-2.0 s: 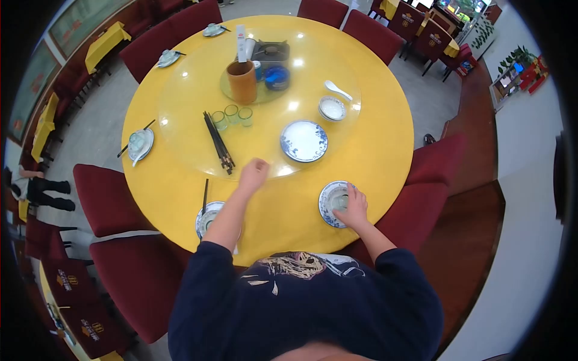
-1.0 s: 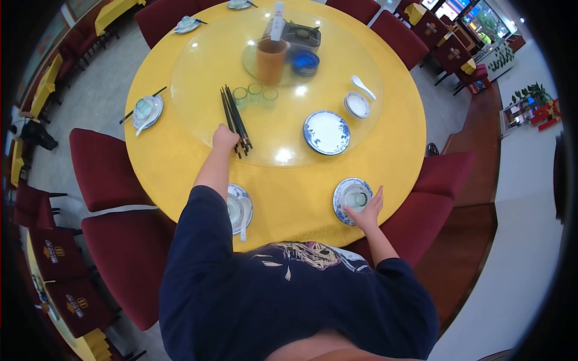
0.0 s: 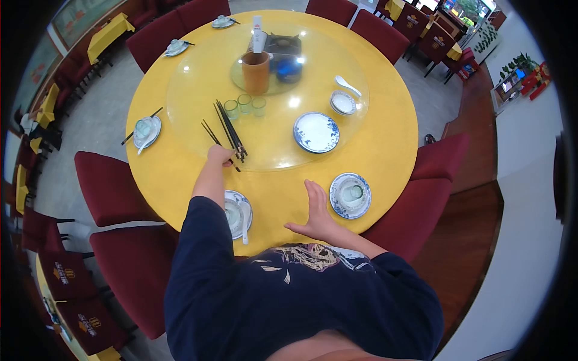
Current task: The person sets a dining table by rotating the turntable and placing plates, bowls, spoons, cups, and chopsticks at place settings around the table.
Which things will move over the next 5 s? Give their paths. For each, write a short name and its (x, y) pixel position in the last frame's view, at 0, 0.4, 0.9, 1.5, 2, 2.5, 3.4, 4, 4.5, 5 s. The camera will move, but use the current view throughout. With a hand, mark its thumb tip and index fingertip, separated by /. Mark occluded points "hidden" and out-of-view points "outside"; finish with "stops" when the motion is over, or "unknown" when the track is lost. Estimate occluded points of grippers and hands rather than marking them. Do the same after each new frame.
pair of black chopsticks: (220, 145) (271, 142) (298, 196) (318, 197) (334, 192) (336, 201) (335, 199) (331, 204) stops
left hand: (232, 152)/(229, 158) (275, 172)/(269, 165) (291, 217)/(288, 202) (326, 198)/(326, 199) (336, 198)/(334, 200) (333, 199)/(330, 199) (328, 199)/(326, 198) (326, 199)/(323, 200) stops
right hand: (290, 224)/(308, 183) (292, 187)/(301, 163) (296, 212)/(298, 208) (335, 229)/(339, 220) (348, 222)/(352, 215) (351, 228)/(354, 221) (348, 227)/(352, 218) (382, 139)/(392, 130) (362, 96)/(366, 88) (354, 97)/(354, 97)

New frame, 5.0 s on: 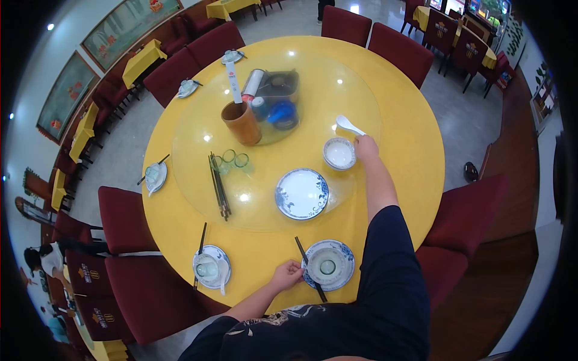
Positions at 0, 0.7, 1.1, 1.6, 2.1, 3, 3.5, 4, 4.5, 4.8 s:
white ceramic spoon: (350, 126) (347, 125) (348, 126) (364, 141) (372, 256) (349, 265) (348, 266) (348, 266) (349, 271) (349, 271)
left hand: (303, 269)/(301, 270) (303, 270)/(301, 269) (303, 269)/(301, 270) (303, 269)/(301, 269) (304, 267)/(304, 267) (306, 269)/(305, 273) (306, 264)/(306, 272) (305, 271)/(308, 272) (295, 283)/(298, 279) (283, 327)/(285, 324)
right hand: (356, 143)/(358, 143) (357, 138)/(359, 133) (361, 135)/(361, 134) (377, 155)/(379, 152) (374, 273)/(378, 271) (355, 279)/(360, 275) (350, 281)/(358, 267) (348, 278)/(356, 265) (358, 285)/(377, 268) (412, 350)/(417, 342)

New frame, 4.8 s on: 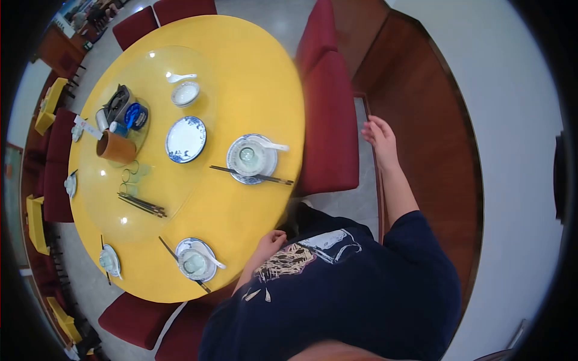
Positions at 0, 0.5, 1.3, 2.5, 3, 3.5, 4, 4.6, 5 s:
left hand: (284, 235)/(284, 233) (343, 214)/(335, 209) (371, 106)/(364, 105) (321, 42)/(316, 47) (302, 18)/(304, 24) (290, 44)/(294, 48) (276, 41)/(279, 45) (276, 15)/(279, 16) (273, 26)/(275, 27)
right hand: (372, 124)/(369, 119) (380, 207)/(380, 206) (388, 132)/(388, 135) (300, 33)/(302, 37) (277, 13)/(279, 18) (240, 9)/(242, 14) (202, 33)/(205, 38) (180, 54)/(182, 59) (168, 54)/(171, 56)

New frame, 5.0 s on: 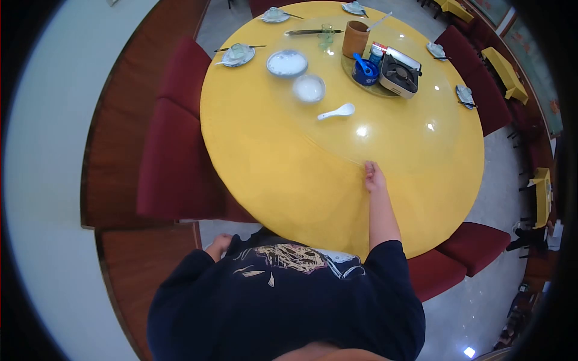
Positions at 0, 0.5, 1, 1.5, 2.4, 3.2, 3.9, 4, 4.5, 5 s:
round glass turntable: (370, 88) (365, 90) (360, 83) (363, 86) (349, 85) (349, 85) (346, 86) (346, 86) (350, 88) (351, 88)
blue-and-white plate: (287, 63) (287, 63) (287, 63) (287, 63) (377, 140) (254, 172) (245, 169) (245, 169) (244, 168) (237, 164)
left hand: (235, 238)/(233, 241) (214, 218)/(217, 220) (210, 202)/(212, 205) (231, 166)/(230, 168) (257, 164)/(260, 165) (240, 176)/(242, 173) (232, 176)/(227, 177) (232, 176)/(225, 172) (230, 177)/(225, 167) (226, 176)/(216, 168)
right hand: (375, 163)/(370, 162) (353, 165)/(348, 167) (352, 155)/(346, 158) (375, 161)/(367, 172) (380, 152)/(375, 161) (273, 177)/(268, 187) (346, 162)/(340, 160) (344, 160)/(338, 159) (320, 158)/(316, 160) (417, 158)/(416, 164)

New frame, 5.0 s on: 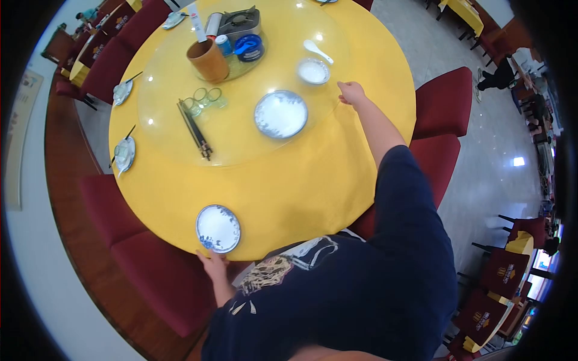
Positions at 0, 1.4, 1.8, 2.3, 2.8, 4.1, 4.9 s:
small white bowl: (313, 71) (246, 166) (198, 248) (214, 230) (219, 232) (224, 227) (224, 227)
white ceramic spoon: (317, 51) (282, 70) (189, 219) (206, 238) (213, 244) (225, 235) (221, 235)
left hand: (212, 250)/(200, 250) (235, 179)/(236, 183) (198, 256)/(202, 256) (211, 240)/(213, 242) (213, 239)/(212, 248) (167, 138)/(165, 135) (175, 148)/(175, 149)
right hand: (338, 82)/(342, 87) (297, 83)/(301, 82) (218, 217)/(220, 211) (230, 230)/(233, 233) (230, 255)/(233, 255) (241, 242)/(244, 237) (243, 235)/(245, 240)

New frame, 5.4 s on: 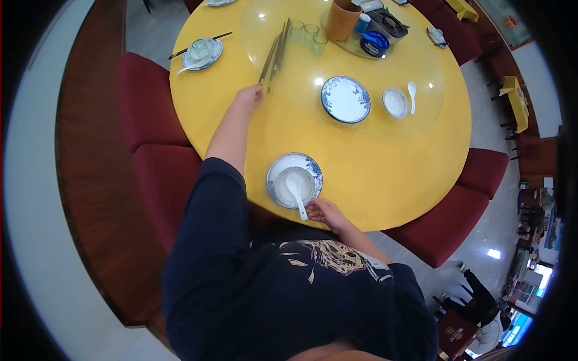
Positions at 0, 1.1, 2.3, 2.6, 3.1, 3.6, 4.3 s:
pair of black chopsticks: (268, 63) (352, 159) (268, 61) (286, 137) (287, 162) stops
left hand: (260, 85)/(261, 85) (324, 212)/(328, 211) (263, 84)/(260, 89) (267, 171)/(267, 175) (266, 195)/(263, 200) (272, 189)/(262, 185) (270, 190)/(263, 189)
right hand: (316, 199)/(310, 205) (335, 188)/(326, 183) (354, 184)/(349, 181) (345, 180)/(339, 179) (311, 185)/(313, 184) stops

